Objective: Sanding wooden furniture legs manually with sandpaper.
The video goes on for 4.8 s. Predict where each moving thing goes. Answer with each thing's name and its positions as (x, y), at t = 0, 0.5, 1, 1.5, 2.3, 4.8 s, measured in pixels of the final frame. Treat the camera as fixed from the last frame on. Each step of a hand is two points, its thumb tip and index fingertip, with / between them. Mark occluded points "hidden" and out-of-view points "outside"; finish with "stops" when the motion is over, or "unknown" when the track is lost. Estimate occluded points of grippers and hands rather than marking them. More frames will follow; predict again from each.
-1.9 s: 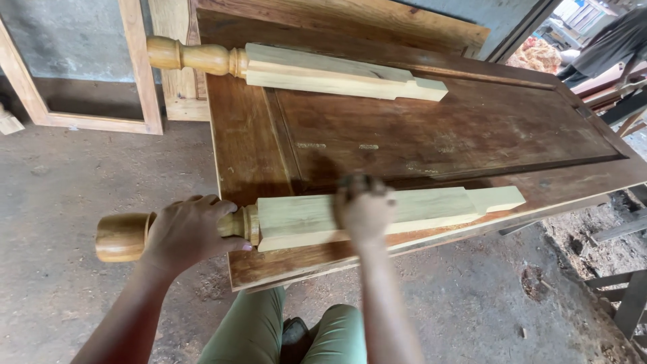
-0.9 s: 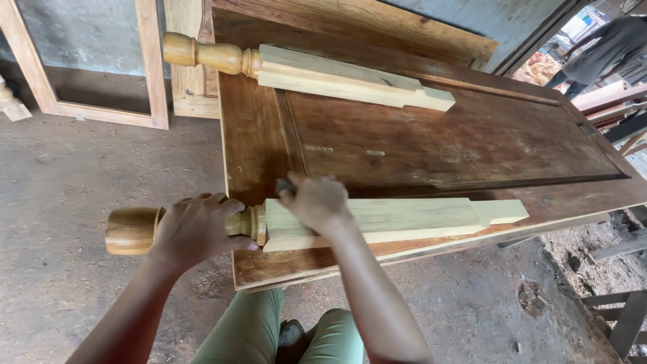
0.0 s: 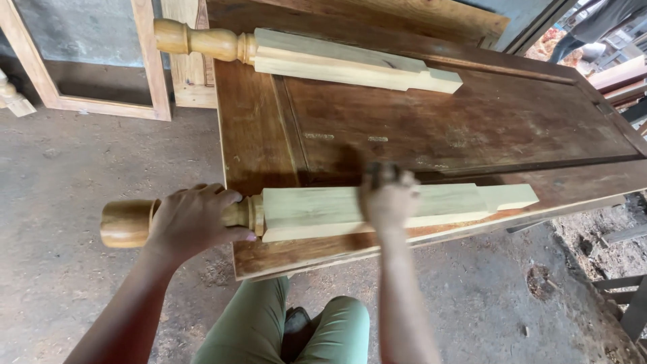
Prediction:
dark gray folded sandpaper: (381, 174) (353, 170) (341, 176) (324, 189) (299, 191) hidden
left hand: (254, 240)/(231, 202) (256, 241)/(231, 197) (255, 240)/(234, 197) (258, 238)/(232, 200) (257, 239)/(231, 201) (446, 214)/(448, 184)
right hand: (370, 176)/(385, 166) (343, 180)/(353, 156) (330, 182)/(345, 162) (318, 195)/(326, 173) (289, 202)/(297, 178) unknown

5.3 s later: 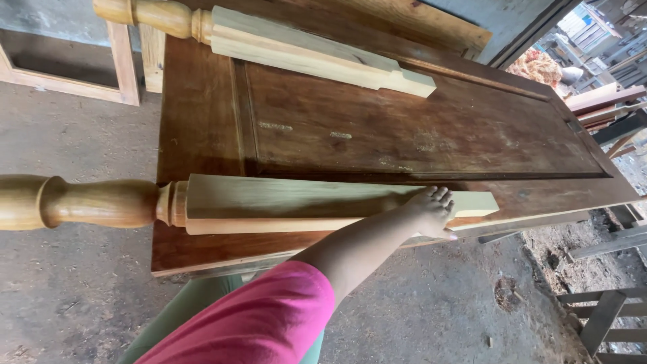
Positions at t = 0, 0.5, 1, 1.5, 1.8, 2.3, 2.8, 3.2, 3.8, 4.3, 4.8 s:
wooden furniture leg with turned end: (251, 203) (251, 203) (237, 202) (240, 198) (239, 197) (239, 195) (237, 195) (237, 193) (232, 194) (228, 195) (240, 195)
dark gray folded sandpaper: hidden (393, 333) (273, 176) (297, 168) (395, 181) (236, 167) (433, 184) (352, 173) (374, 174) (211, 163) (441, 189)
left hand: (452, 239)/(449, 197) (343, 222)/(337, 166) (223, 231)/(208, 147) (180, 225)/(140, 181) (182, 227)/(139, 181) (182, 224)/(139, 176) (181, 226)/(146, 175) (181, 228)/(137, 180) (177, 228)/(137, 178) (175, 227)/(140, 175) (171, 225)/(141, 184)

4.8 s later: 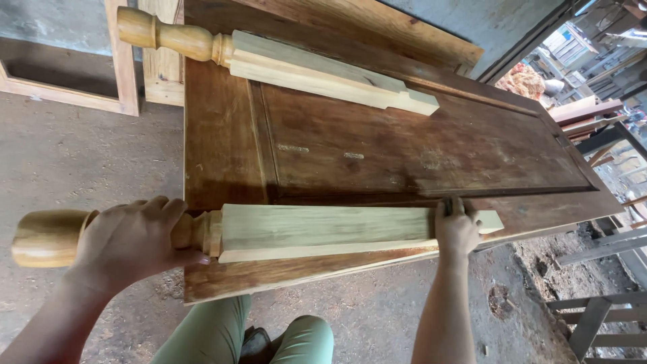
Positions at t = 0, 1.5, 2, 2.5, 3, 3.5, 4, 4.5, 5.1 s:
dark gray folded sandpaper: (452, 206) (424, 200) (248, 202) (383, 190) (258, 187) (365, 191) (290, 199) (435, 204) (346, 207)
left hand: (207, 260)/(174, 219) (220, 260)/(182, 212) (214, 262)/(172, 208) (215, 259)/(172, 214) (217, 260)/(180, 207) (215, 262)/(178, 209) (211, 261)/(179, 207) (212, 263)/(178, 215) (283, 276)/(274, 191)
right hand: (438, 203)/(454, 197) (415, 190)/(441, 194) (225, 203)/(260, 186) (367, 181)/(392, 181) (237, 187)/(266, 178) (351, 180)/(379, 182) (270, 199)/(297, 191) (425, 196)/(447, 205) (330, 197)/(356, 201)

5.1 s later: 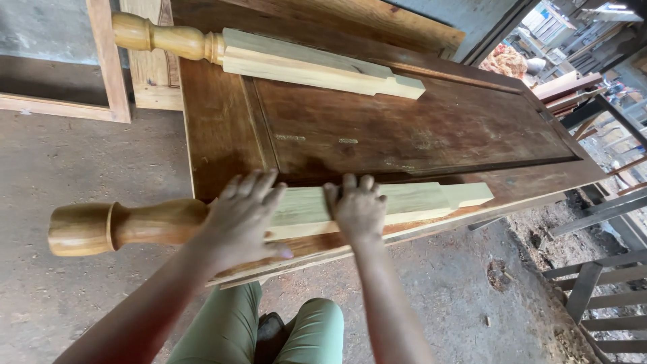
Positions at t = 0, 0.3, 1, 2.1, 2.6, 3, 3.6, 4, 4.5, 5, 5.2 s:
wooden furniture leg with turned end: (282, 213) (286, 220) (285, 219) (267, 223) (258, 227) (266, 226) (266, 225) (270, 224) (260, 227) stops
dark gray folded sandpaper: (345, 191) (437, 189) (367, 199) (433, 193) (407, 202) (385, 208) (385, 208) (385, 208) (381, 207) (380, 206) (438, 195)
left hand: (292, 256)/(277, 181) (302, 249)/(280, 188) (299, 250)/(277, 195) (268, 257)/(261, 196) (265, 257)/(264, 191) (297, 252)/(309, 203) (301, 245)/(309, 197) (305, 245)/(312, 196) (300, 249)/(306, 200) stops
right hand: (329, 184)/(353, 186) (422, 182)/(444, 185) (352, 194)/(373, 197) (418, 187)/(440, 193) (392, 202)/(417, 191) (425, 201)/(430, 183) (471, 208)/(475, 190) (458, 218)/(455, 204) (375, 207)/(392, 182) (374, 215)/(389, 188) (432, 198)/(446, 185)

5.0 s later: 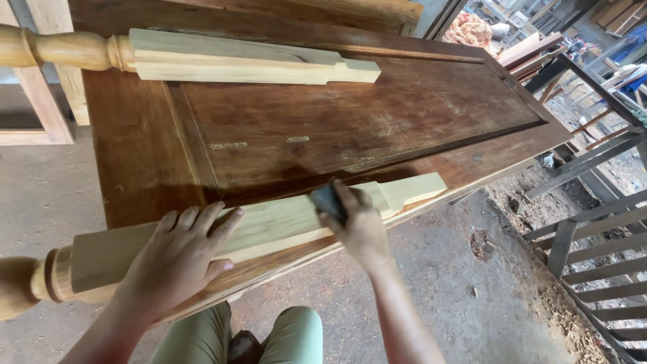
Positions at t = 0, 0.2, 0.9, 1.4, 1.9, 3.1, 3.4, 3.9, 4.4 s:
dark gray folded sandpaper: (330, 202) (397, 182) (406, 185) (411, 183) (417, 180) (415, 177) (442, 174) (406, 178) (403, 182)
left hand: (234, 263)/(238, 206) (234, 264)/(240, 208) (238, 264)/(243, 209) (234, 264)/(246, 209) (236, 262)/(252, 206) (239, 261)/(246, 211) (236, 260)/(244, 208) (232, 263)/(247, 207) (236, 261)/(251, 205)
right hand: (324, 212)/(340, 180) (391, 186)/(407, 169) (405, 185)/(416, 173) (409, 186)/(419, 177) (412, 183)/(425, 175) (411, 181)/(419, 171) (432, 173)/(442, 164) (405, 184)/(410, 173) (402, 191)/(407, 180)

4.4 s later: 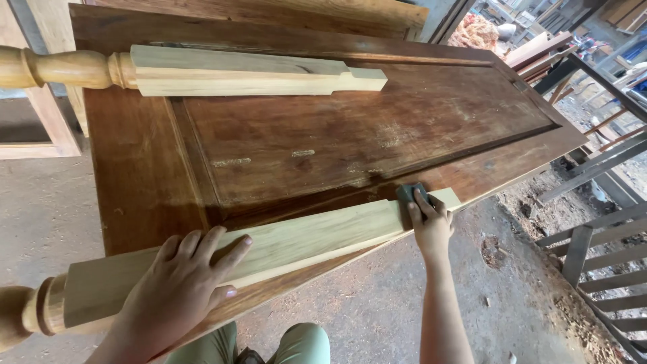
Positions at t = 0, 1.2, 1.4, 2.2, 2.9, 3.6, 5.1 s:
dark gray folded sandpaper: (411, 196) (407, 208) (413, 208) (412, 206) (415, 206) (402, 208) (411, 205)
left hand: (235, 291)/(250, 231) (234, 286)/(251, 230) (236, 288)/(251, 231) (236, 289)/(251, 234) (237, 292)/(250, 235) (205, 242)/(203, 235) (244, 289)/(228, 224)
right hand: (410, 206)/(416, 194) (412, 209)/(417, 198) (413, 212)/(422, 203) (412, 210)/(421, 201) (413, 210)/(422, 202) (408, 211)/(412, 201) (413, 212)/(417, 207)

